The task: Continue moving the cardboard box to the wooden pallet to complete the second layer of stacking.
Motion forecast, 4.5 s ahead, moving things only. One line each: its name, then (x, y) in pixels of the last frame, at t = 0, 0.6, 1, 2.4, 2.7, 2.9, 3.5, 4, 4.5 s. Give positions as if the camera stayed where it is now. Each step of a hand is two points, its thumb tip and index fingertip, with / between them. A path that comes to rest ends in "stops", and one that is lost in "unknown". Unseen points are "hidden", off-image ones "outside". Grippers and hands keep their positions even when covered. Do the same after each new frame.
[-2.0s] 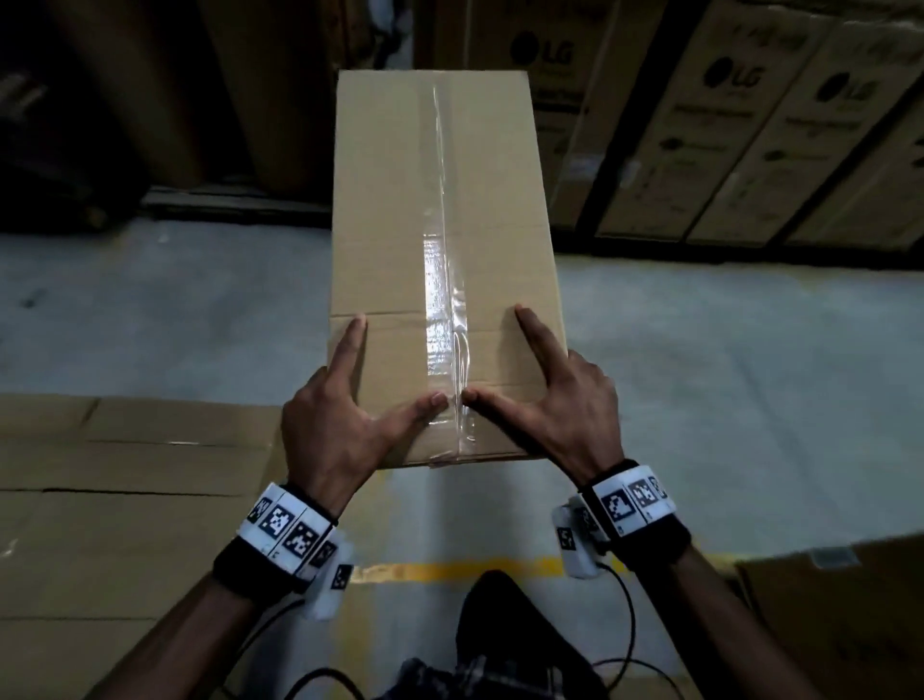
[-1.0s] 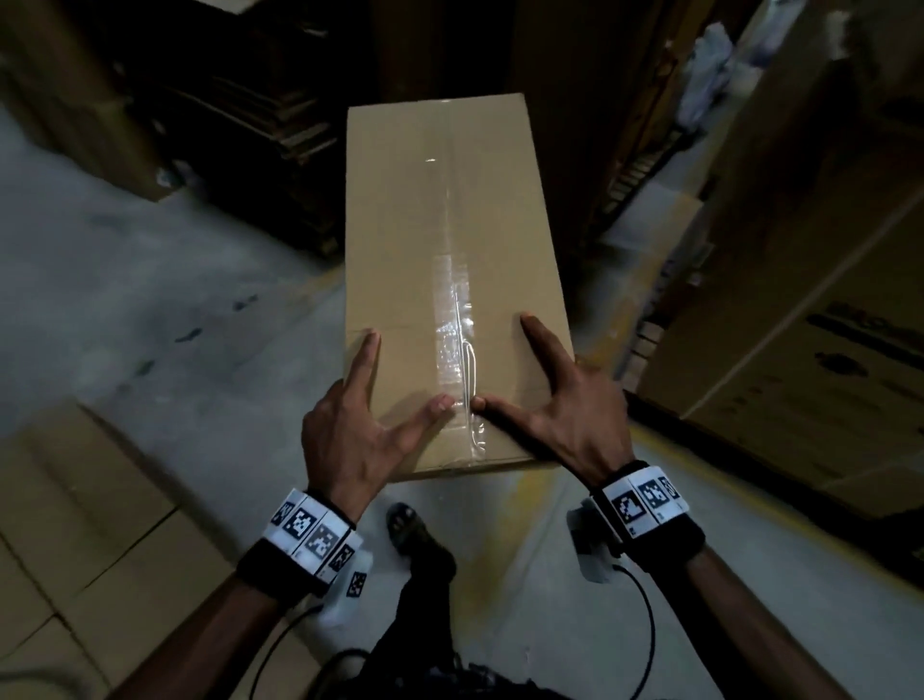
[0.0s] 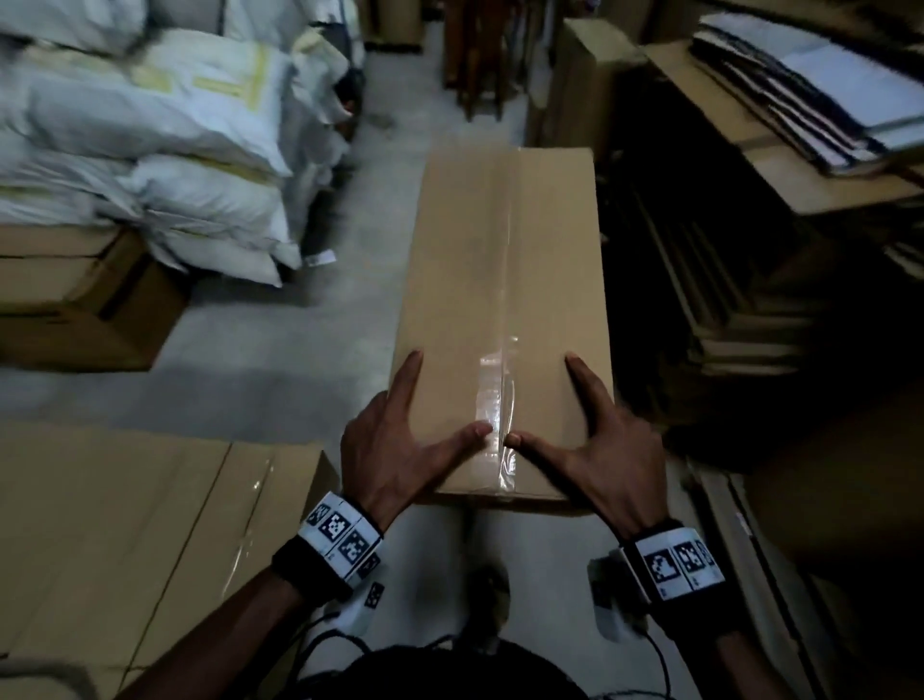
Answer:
taped brown cardboard box: (504, 320) (338, 149) (206, 104) outside outside outside outside outside outside
left hand: (485, 426)/(413, 349) (365, 205)/(297, 190) (243, 142)/(178, 149) outside outside outside outside outside outside
right hand: (509, 433)/(575, 350) (372, 197)/(387, 155) (250, 134)/(251, 105) outside outside outside outside outside outside

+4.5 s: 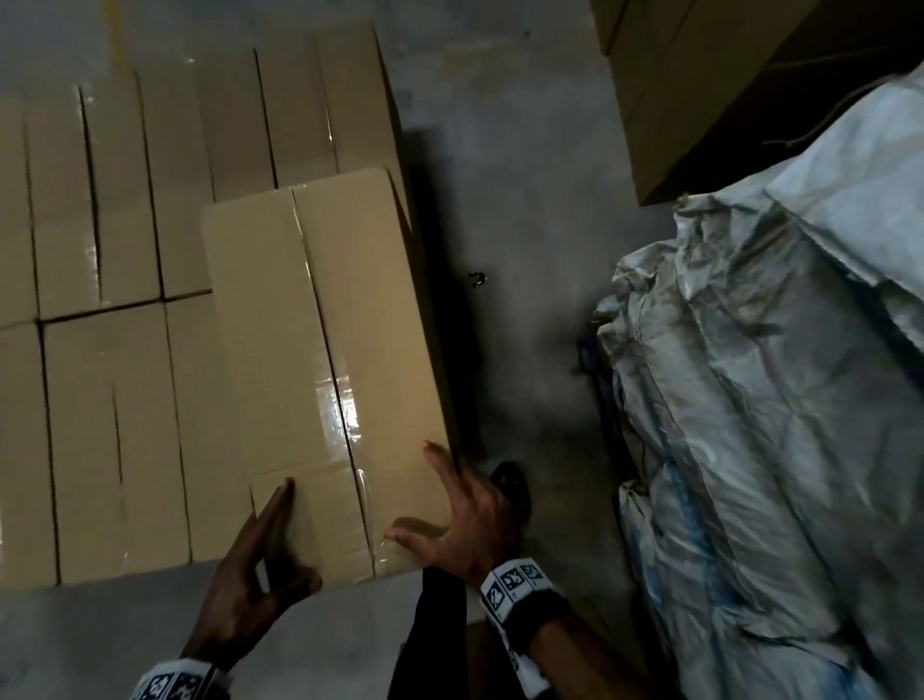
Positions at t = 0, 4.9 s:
taped brown cardboard box: (326, 372) (371, 437)
left hand: (326, 581)/(286, 485) (322, 541)/(326, 524)
right hand: (387, 533)/(428, 439) (462, 503)/(465, 483)

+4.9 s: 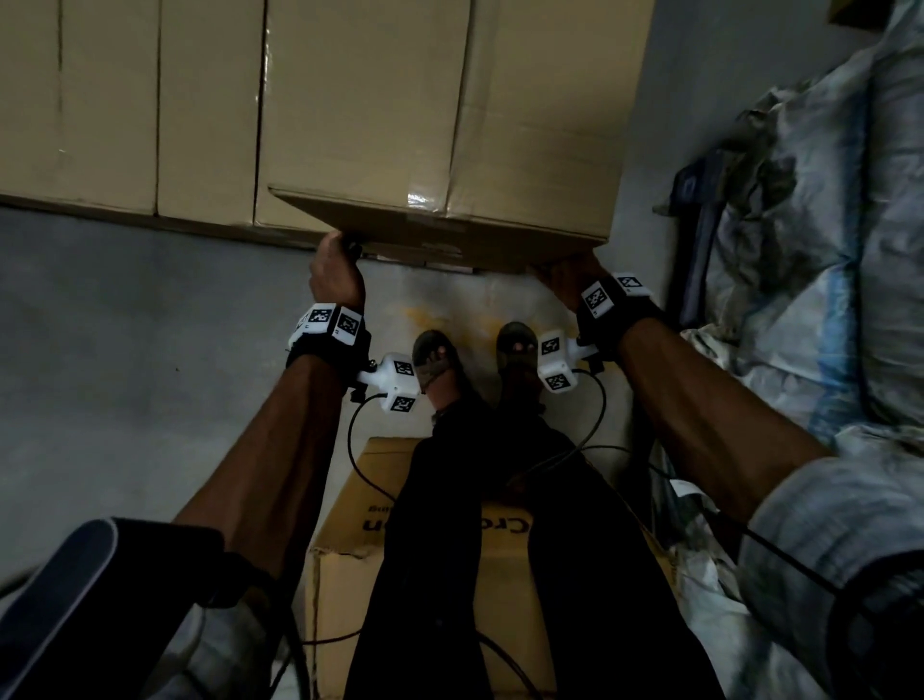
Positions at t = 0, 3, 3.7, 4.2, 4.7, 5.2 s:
taped brown cardboard box: (455, 108) outside outside outside stops
right hand: (549, 241)/(550, 230) (575, 82)/(561, 110) (604, 87)/(577, 124) outside/(784, 48) outside outside

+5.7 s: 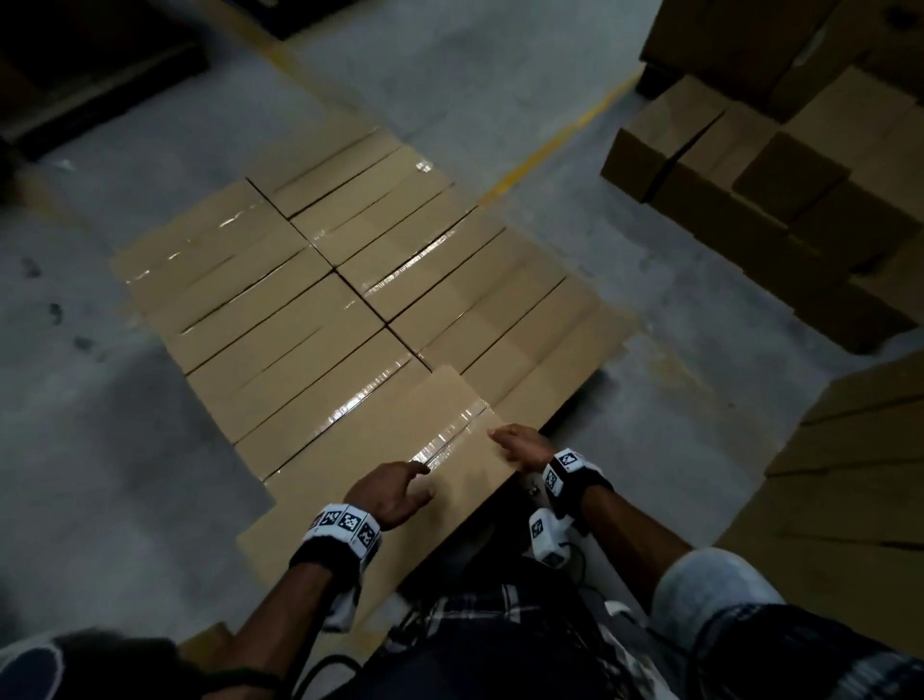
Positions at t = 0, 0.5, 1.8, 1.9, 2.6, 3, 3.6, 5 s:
left hand: (432, 489)/(426, 469) (484, 462)/(477, 439) (584, 453)/(590, 451) (571, 467)/(576, 460) (513, 464)/(512, 463) (514, 467)/(504, 468) (518, 462)/(515, 454) (508, 462)/(506, 446)
right hand: (485, 432)/(491, 444) (522, 409)/(530, 412) (643, 360)/(642, 363) (636, 365)/(636, 370) (615, 314)/(611, 327) (612, 317)/(609, 326) (609, 320)/(604, 324) (603, 323)/(600, 325)

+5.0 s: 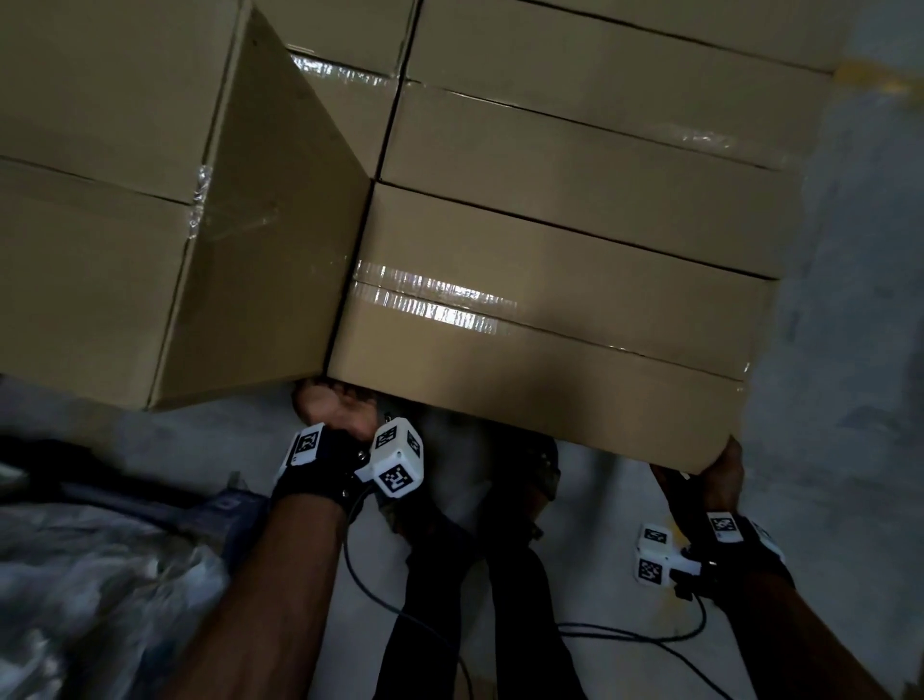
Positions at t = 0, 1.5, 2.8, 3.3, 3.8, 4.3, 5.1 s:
left hand: (316, 375)/(340, 356) (583, 554)/(574, 497) unknown
right hand: (702, 413)/(694, 410) (919, 506)/(848, 482) unknown

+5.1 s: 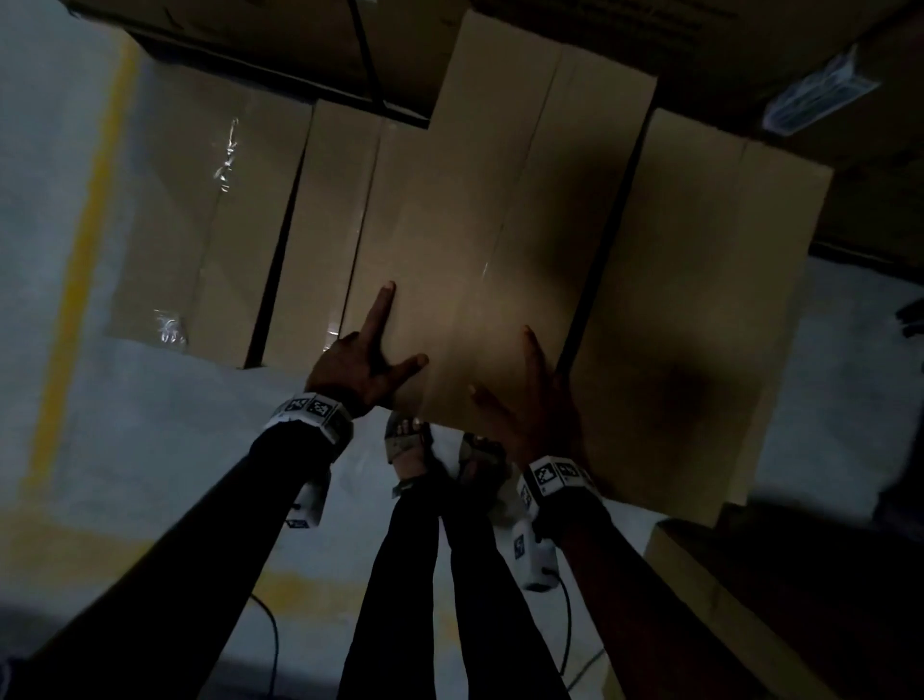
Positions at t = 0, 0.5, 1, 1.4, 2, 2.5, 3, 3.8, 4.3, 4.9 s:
taped brown cardboard box: (505, 231) (469, 209) outside hidden hidden hidden hidden hidden hidden hidden
left hand: (427, 356)/(387, 279) (418, 363)/(342, 260) unknown
right hand: (473, 381)/(532, 325) (449, 368)/(537, 283) unknown

